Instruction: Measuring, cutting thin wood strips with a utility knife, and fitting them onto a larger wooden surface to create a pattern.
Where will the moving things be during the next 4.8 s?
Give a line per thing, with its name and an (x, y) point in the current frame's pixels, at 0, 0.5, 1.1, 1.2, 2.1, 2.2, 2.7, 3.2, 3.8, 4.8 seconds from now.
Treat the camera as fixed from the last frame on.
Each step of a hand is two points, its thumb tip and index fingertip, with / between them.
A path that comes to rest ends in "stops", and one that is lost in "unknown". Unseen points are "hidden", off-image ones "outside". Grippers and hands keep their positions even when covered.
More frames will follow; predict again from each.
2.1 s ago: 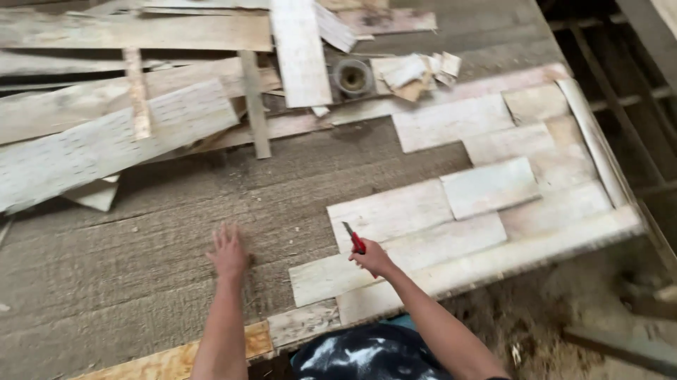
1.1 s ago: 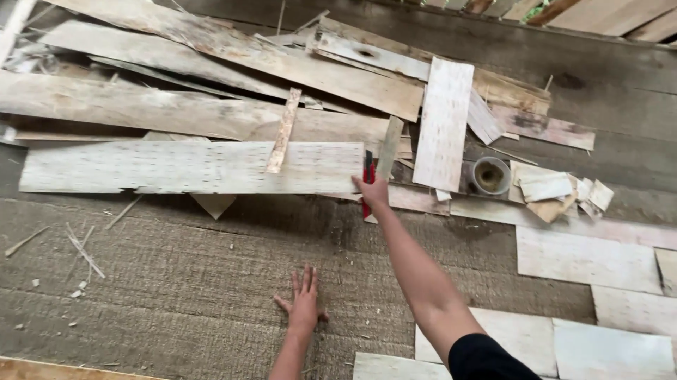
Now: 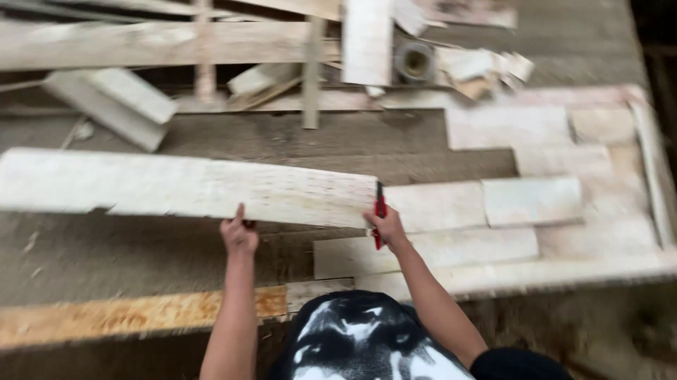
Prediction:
red utility knife: (380, 213) (417, 246) (445, 260) (445, 260) (435, 226) (449, 220) (521, 199) (534, 185) (531, 183) (527, 179)
long pale veneer strip with notched edge: (185, 189) (218, 186) (214, 192) (210, 194) (227, 194) (244, 191) (326, 180) (353, 169) (355, 176) (368, 173)
left hand: (243, 204)/(237, 205) (264, 215)/(254, 205) (273, 213)/(261, 208) (270, 218)/(258, 214) (291, 218)/(285, 212) (294, 213)/(291, 206) (342, 203)/(329, 197) (368, 193)/(354, 190) (368, 197)/(352, 195) (372, 196)/(380, 203)
right hand: (363, 211)/(372, 213) (401, 239)/(403, 235) (436, 253)/(437, 249) (435, 252)/(437, 248) (422, 216)/(426, 215) (437, 211)/(442, 210) (507, 195)/(511, 190) (521, 181)/(524, 178) (517, 179)/(521, 175) (513, 182)/(519, 175)

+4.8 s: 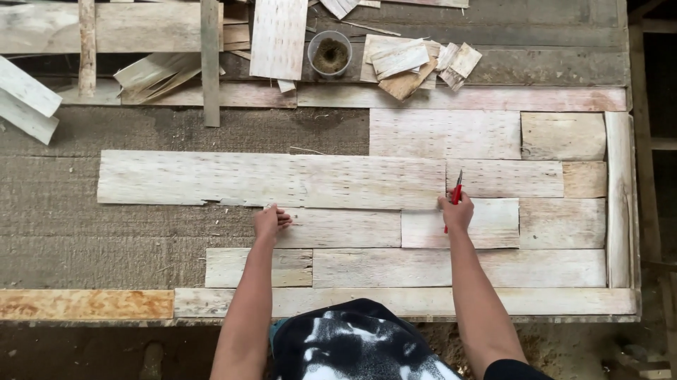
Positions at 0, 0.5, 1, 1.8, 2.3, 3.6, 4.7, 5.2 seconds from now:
red utility knife: (455, 197) (444, 200) (391, 188) (400, 200) (351, 175) (322, 168) (320, 209) (323, 220)
long pale veneer strip with notched edge: (272, 180) (268, 181) (263, 179) (260, 180) stops
left hand: (273, 205)/(284, 213) (253, 203)/(258, 190) (271, 206)/(273, 182) (269, 207)/(267, 182) (297, 190)/(302, 169) (300, 194)/(302, 170) (300, 193)/(302, 169) (301, 190)/(302, 157)
right hand: (439, 199)/(448, 192) (433, 199)/(437, 199) (380, 194)/(388, 190) (390, 199)/(401, 199) (344, 183)/(353, 183) (318, 179)/(326, 180) (314, 224)/(321, 225) (312, 230)/(325, 234)

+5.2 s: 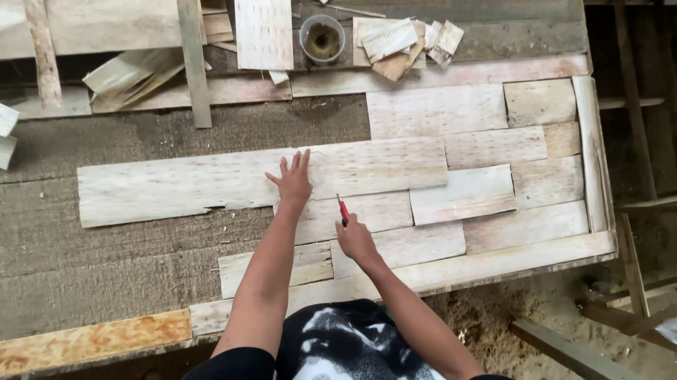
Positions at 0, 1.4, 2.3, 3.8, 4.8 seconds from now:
red utility knife: (344, 211) (393, 198) (390, 204) (214, 125) (194, 134)
long pale veneer strip with notched edge: (264, 178) (278, 171) (285, 178) (58, 227) (74, 222)
narrow grey-brown wooden straightedge: (194, 63) (194, 63) (194, 63) (194, 63) (165, 80)
left hand: (310, 185)/(308, 151) (319, 167)/(320, 129) (307, 146)/(300, 149) (119, 212)/(98, 178) (128, 209)/(107, 174)
right hand: (336, 223)/(347, 224) (375, 196)/(376, 198) (378, 196)/(385, 198) (198, 129)/(206, 125) (173, 135)/(186, 134)

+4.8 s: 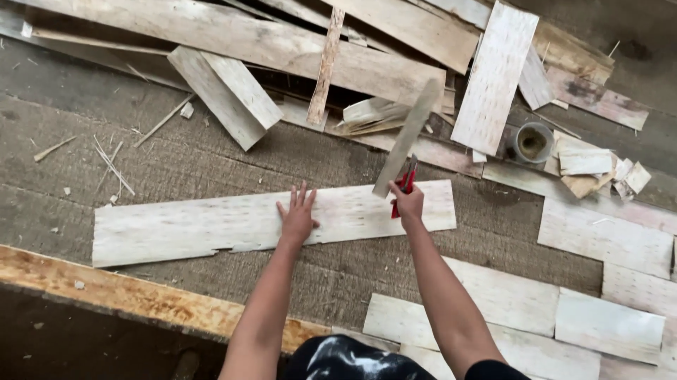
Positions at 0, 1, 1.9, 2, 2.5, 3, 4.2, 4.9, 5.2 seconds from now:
red utility knife: (405, 187) (355, 248) (354, 248) (354, 248) (349, 245) (344, 247) (350, 242) (341, 209) (340, 208)
narrow grey-brown wooden straightedge: (406, 138) (329, 217) stops
left hand: (317, 225)/(315, 190) (332, 236)/(330, 207) (337, 241)/(338, 210) (337, 241)/(338, 210) (337, 241)/(335, 208) (338, 241)/(334, 207) (339, 241)/(336, 209) (335, 236)/(334, 206) (334, 236)/(334, 205)
right hand: (389, 182)/(395, 183) (341, 256)/(344, 252) (341, 258)/(345, 253) (341, 257)/(346, 252) (326, 264)/(343, 256) (326, 266)/(341, 256) (331, 261)/(345, 253) (332, 224)/(340, 223) (332, 223)/(339, 222)

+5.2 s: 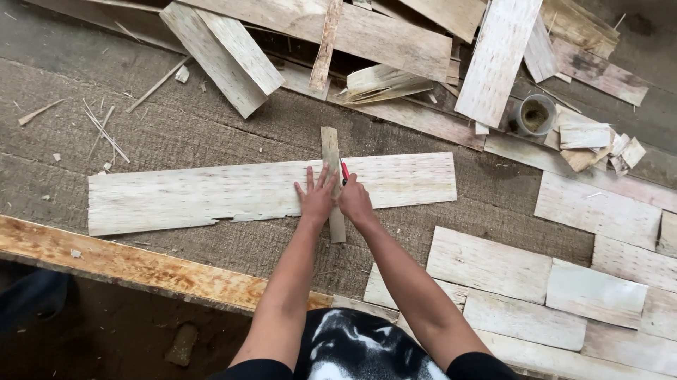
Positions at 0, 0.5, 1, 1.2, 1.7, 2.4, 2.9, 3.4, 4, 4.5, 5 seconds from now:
red utility knife: (345, 173) (345, 191) (361, 202) (351, 171) (341, 168) (351, 226) (343, 170) (342, 189) (348, 186) (341, 170) (346, 220)
right hand: (337, 187)/(344, 187) (338, 206)/(344, 208) (355, 222)/(362, 219) (349, 186)/(355, 175) (338, 182)/(344, 176) (348, 239)/(353, 235) (340, 182)/(345, 165) (339, 199)/(342, 184) (344, 202)/(348, 183) (335, 185)/(339, 167) (342, 231)/(347, 216)

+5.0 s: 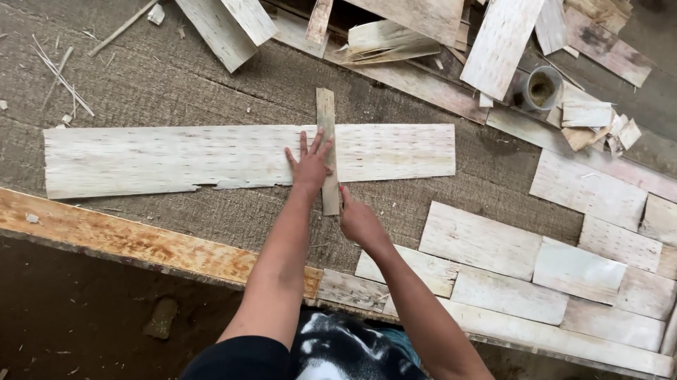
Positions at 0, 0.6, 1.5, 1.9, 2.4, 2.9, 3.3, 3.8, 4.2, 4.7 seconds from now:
red utility knife: (342, 193) (344, 139) (344, 195) (347, 147) (338, 140) (343, 194) (344, 150) (339, 140) (341, 186) (348, 154)
right hand: (337, 205)/(342, 189) (340, 154)/(344, 135) (342, 210)/(340, 190) (342, 163)/(345, 142) (333, 157)/(336, 136) (341, 214)/(343, 192) (340, 166)/(345, 147) (334, 154)/(337, 135) (338, 205)/(339, 182) (345, 168)/(349, 150)

